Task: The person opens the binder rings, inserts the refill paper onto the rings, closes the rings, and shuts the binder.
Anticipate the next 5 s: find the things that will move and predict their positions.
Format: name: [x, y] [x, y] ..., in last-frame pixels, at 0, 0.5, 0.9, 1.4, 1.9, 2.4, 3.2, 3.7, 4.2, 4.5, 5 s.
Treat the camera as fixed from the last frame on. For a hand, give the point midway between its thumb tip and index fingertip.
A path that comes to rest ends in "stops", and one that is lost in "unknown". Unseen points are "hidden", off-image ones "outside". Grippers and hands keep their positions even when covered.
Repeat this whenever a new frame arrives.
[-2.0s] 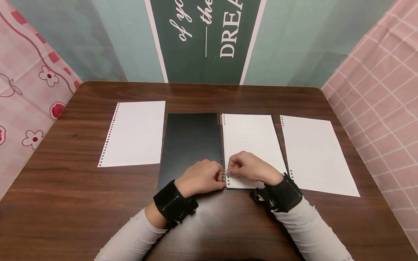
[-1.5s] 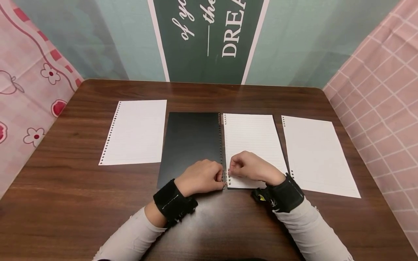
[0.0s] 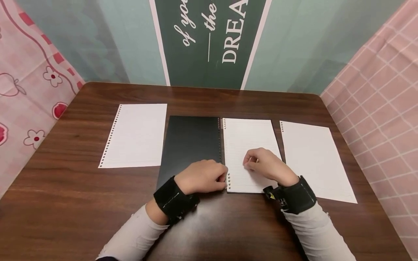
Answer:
left hand: [224, 185] [240, 172] [245, 164] [259, 162] [268, 157] [281, 157] [298, 152] [300, 150] [305, 147] [305, 145] [300, 136]
right hand: [251, 166] [268, 156] [292, 146] [300, 145] [307, 145] [315, 148] [344, 151] [352, 157] [348, 162] stops

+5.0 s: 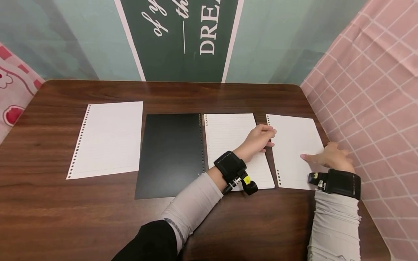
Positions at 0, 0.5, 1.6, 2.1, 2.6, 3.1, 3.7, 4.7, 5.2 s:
white refill sheet with holes at both ends of its edge: [298, 150] [300, 149] [300, 146] [313, 135] [308, 135] [309, 133] [298, 133] [285, 133] [273, 135]
left hand: [281, 130] [280, 132] [281, 135] [282, 137] [285, 139] [285, 140] [274, 138] [262, 135] [250, 138]
right hand: [326, 153] [326, 150] [338, 143] [355, 135] [351, 133] [351, 132] [338, 132] [322, 131] [308, 132]

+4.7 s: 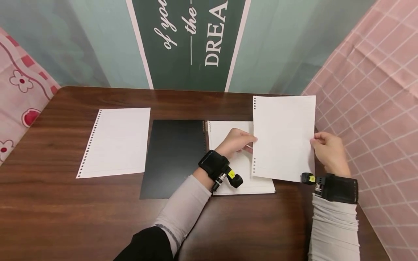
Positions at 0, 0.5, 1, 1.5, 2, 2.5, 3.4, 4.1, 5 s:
white refill sheet with holes at both ends of its edge: [283, 138] [272, 139] [264, 139] [258, 140] [250, 142] [245, 144] [240, 150] [239, 151] [238, 153]
left hand: [263, 140] [251, 143] [243, 142] [236, 145] [228, 148] [223, 153] [218, 158] [218, 160] [216, 162]
right hand: [319, 138] [306, 139] [298, 139] [291, 139] [282, 140] [277, 143] [272, 148] [270, 150] [269, 151]

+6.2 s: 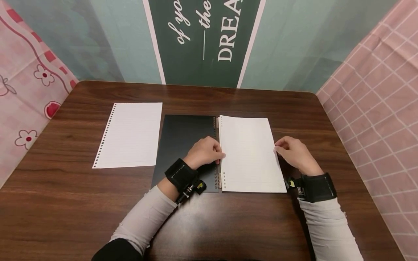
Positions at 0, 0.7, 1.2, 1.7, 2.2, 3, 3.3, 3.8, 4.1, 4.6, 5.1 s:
left hand: [227, 159] [226, 158] [232, 188] [235, 171] [233, 129] [230, 125] [228, 126] [230, 129] [232, 128] [225, 130] [207, 132]
right hand: [281, 147] [257, 145] [256, 148] [255, 151] [255, 152] [255, 153] [255, 153] [256, 149] [259, 143] [256, 132] [240, 126]

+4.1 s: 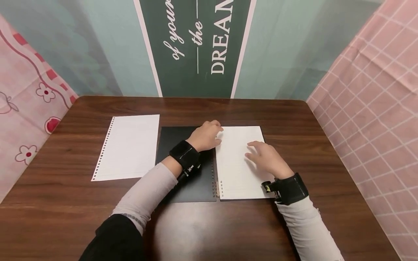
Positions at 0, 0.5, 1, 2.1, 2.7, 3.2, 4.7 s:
left hand: [226, 136] [219, 138] [201, 141] [173, 142] [157, 139] [137, 138] [114, 145]
right hand: [252, 150] [248, 139] [233, 134] [209, 134] [197, 134] [189, 134] [169, 135]

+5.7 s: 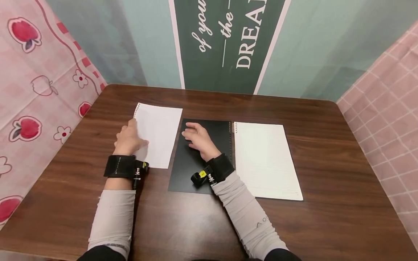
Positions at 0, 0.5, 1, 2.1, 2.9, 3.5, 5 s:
white refill sheet with a full row of holes: [153, 135] [160, 137] [159, 138] [145, 130] [149, 127] [153, 125] [177, 127]
left hand: [142, 130] [134, 130] [136, 133] [119, 123] [123, 121] [127, 119] [153, 133]
right hand: [188, 128] [188, 127] [189, 128] [185, 130] [178, 134] [177, 132] [204, 127]

